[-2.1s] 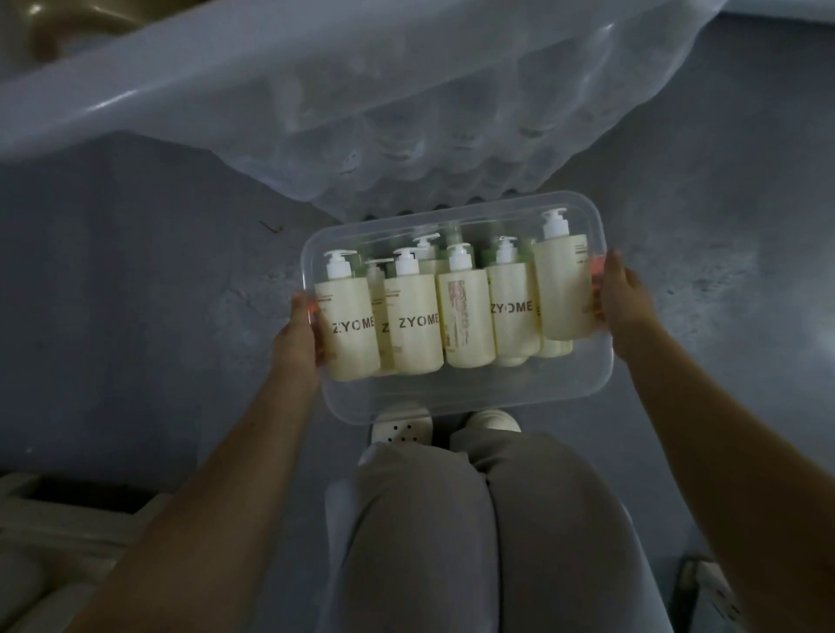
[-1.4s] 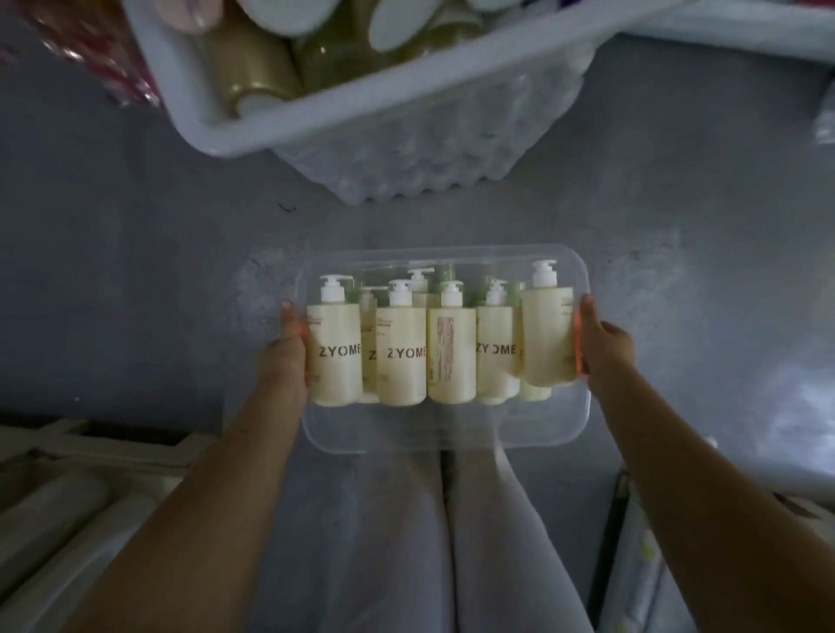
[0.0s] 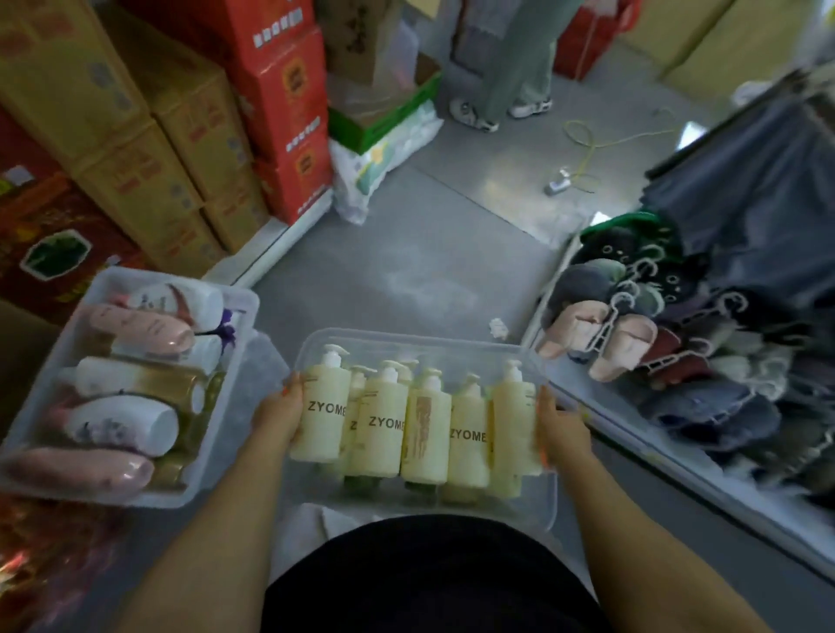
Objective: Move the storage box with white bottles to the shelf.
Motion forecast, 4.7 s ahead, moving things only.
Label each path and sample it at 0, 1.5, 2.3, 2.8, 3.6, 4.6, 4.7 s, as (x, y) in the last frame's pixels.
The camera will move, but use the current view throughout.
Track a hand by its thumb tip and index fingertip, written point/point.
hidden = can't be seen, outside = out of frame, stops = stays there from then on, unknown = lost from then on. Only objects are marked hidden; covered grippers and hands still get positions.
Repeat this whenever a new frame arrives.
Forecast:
clear storage box with orange latches: (424, 431) outside outside outside outside outside outside
white ZYOME pump bottle: (321, 410) (709, 531) outside outside outside outside outside
left hand: (296, 372)/(303, 399) (743, 495)/(694, 495) outside outside outside outside outside
right hand: (550, 386)/(539, 431) outside outside outside outside outside outside

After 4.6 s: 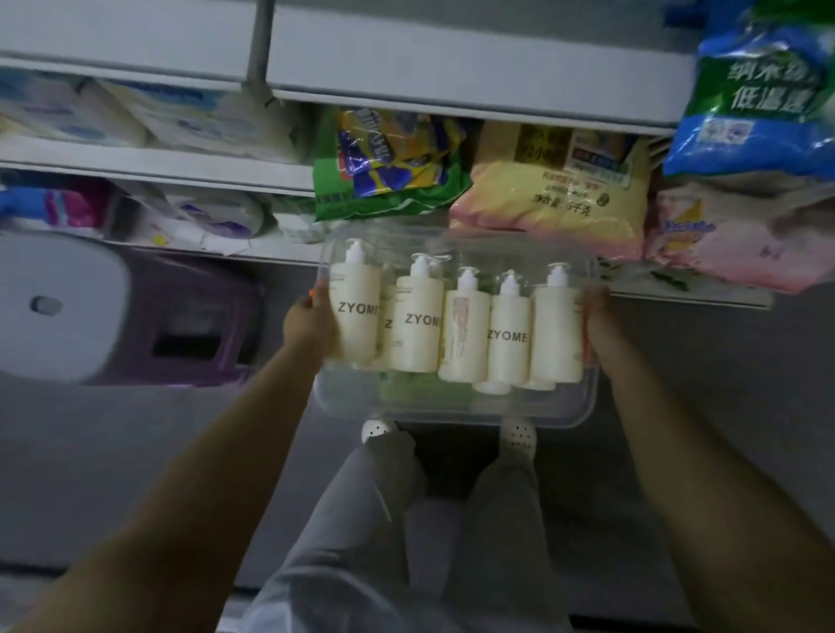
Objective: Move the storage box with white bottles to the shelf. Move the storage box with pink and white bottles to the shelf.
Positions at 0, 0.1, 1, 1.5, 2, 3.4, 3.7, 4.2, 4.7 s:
clear storage box with orange latches: (458, 326) (447, 331) (451, 344) (451, 344) (451, 344) hidden hidden hidden hidden
left hand: (321, 278)/(327, 307) (312, 285)/(318, 310) (487, 403)/(447, 377) (646, 497)/(595, 413) outside/(378, 522) outside outside outside outside
right hand: (613, 277)/(570, 317) (572, 283)/(558, 315) (661, 355)/(645, 335) outside outside outside outside outside outside

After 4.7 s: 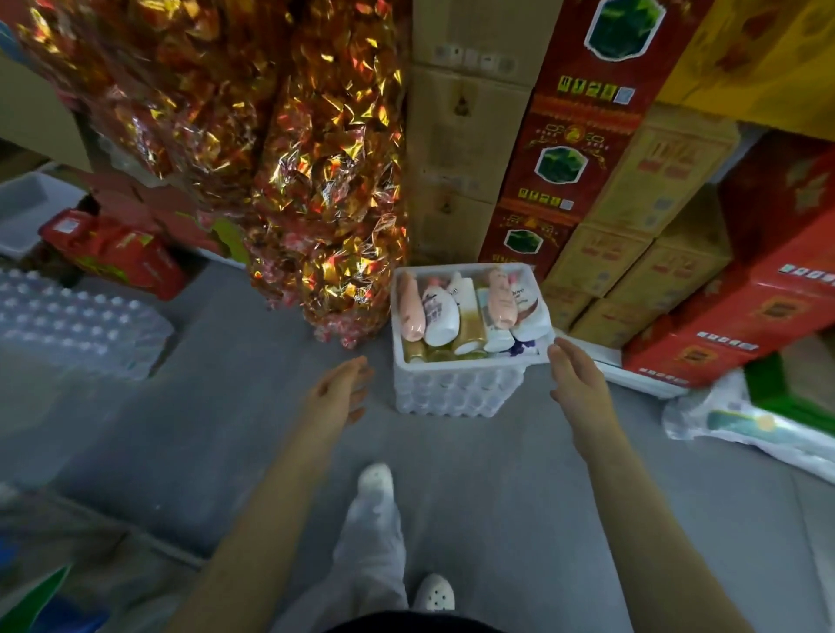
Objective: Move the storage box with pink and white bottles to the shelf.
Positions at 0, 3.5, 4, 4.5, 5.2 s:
white storage box of pink and white bottles: (470, 316) (470, 320) (469, 324) (471, 348) (460, 341)
right hand: (552, 343)/(555, 334) (534, 286)/(532, 298) (533, 286)/(539, 307) (540, 311)/(541, 326) (516, 262)/(525, 288)

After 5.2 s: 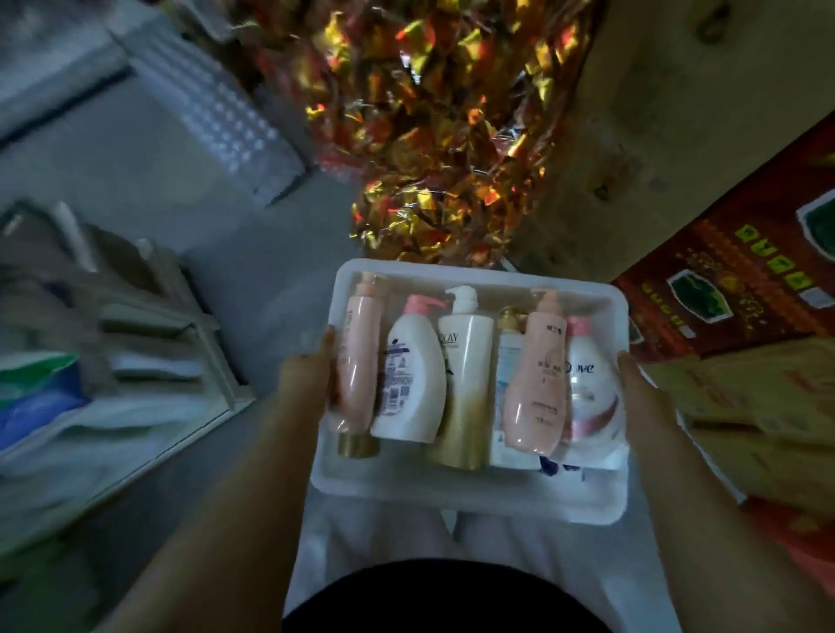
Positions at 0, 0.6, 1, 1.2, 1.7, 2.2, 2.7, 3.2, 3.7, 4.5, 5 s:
white storage box of pink and white bottles: (472, 389) (317, 525) outside outside outside outside outside outside outside outside outside
left hand: (332, 323)/(334, 364) (158, 622)/outside outside outside outside outside outside outside outside outside outside
right hand: (617, 349)/(612, 385) (389, 367)/(433, 370) (149, 460)/(229, 451) (62, 498)/(146, 472) outside outside outside outside outside outside outside

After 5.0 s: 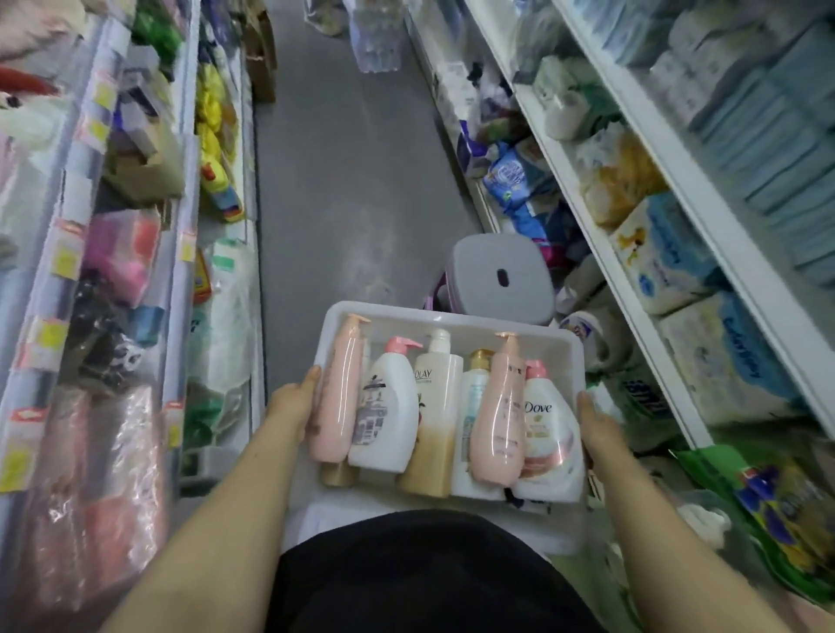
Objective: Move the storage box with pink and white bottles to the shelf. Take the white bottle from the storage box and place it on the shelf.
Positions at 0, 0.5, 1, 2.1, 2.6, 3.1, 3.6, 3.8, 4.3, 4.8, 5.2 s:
white storage box of pink and white bottles: (441, 420) (453, 359) (488, 294) (509, 267) (512, 260) stops
left hand: (317, 363)/(315, 391) (364, 271)/(358, 296) (435, 193)/(421, 213) (503, 183)/(491, 194) (505, 176)/(497, 185) (517, 202)/(517, 201) (539, 229)/(540, 235) (543, 233)/(543, 239) (565, 226)/(566, 235) (696, 359)/(703, 371) (737, 519)/(737, 537)
right hand: (577, 386)/(577, 425) (588, 348)/(582, 385) (612, 307)/(595, 352) (568, 308)/(549, 322) (568, 300)/(551, 314) (554, 277)/(553, 291) (550, 274)/(556, 279) (546, 269)/(550, 270) (577, 259)/(585, 258) (724, 441)/(735, 447) (727, 590)/(723, 593)

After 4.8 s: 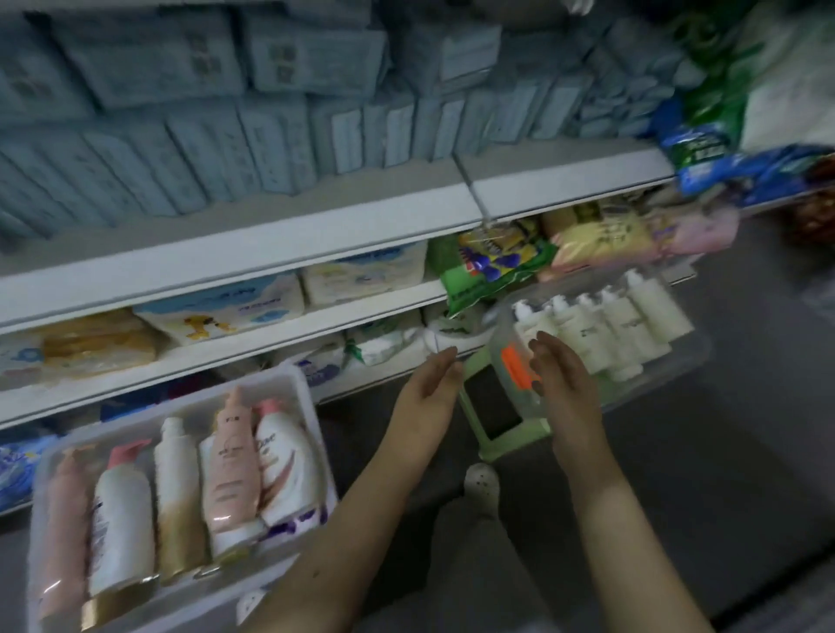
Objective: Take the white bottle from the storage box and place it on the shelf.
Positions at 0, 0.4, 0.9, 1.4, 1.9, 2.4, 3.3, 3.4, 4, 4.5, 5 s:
white ZYOME pump bottle: (536, 337) (536, 337) (541, 347) (530, 355) (541, 366) (517, 379) outside hidden hidden hidden hidden
left hand: (459, 364)/(459, 349) (562, 326)/(574, 328) (548, 342)/(563, 339) (527, 350)/(539, 353) (527, 361)/(534, 367) (542, 377)/(516, 375) unknown
right hand: (537, 349)/(533, 335) (608, 342)/(598, 336) (571, 341)/(562, 339) (544, 362)/(550, 355) (557, 369)/(558, 364) (552, 393)/(545, 368) unknown

